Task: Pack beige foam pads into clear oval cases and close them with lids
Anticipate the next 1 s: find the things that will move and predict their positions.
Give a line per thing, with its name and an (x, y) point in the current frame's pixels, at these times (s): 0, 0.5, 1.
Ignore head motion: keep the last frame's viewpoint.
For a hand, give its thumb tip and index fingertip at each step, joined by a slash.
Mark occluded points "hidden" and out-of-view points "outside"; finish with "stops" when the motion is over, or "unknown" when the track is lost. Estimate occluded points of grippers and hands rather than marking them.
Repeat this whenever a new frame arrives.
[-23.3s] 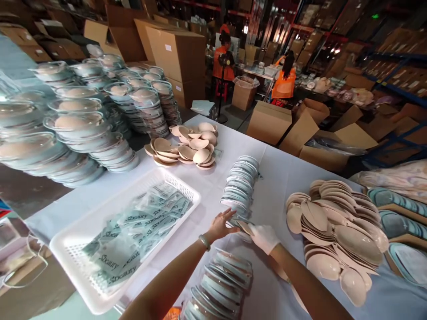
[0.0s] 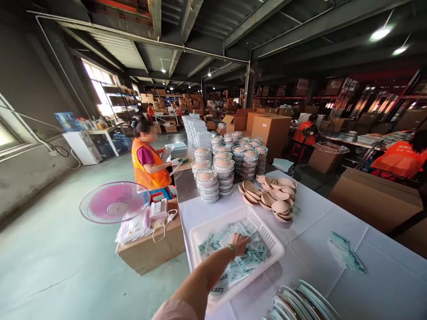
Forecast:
left hand: (250, 251)/(251, 242) (251, 257)/(248, 249) outside

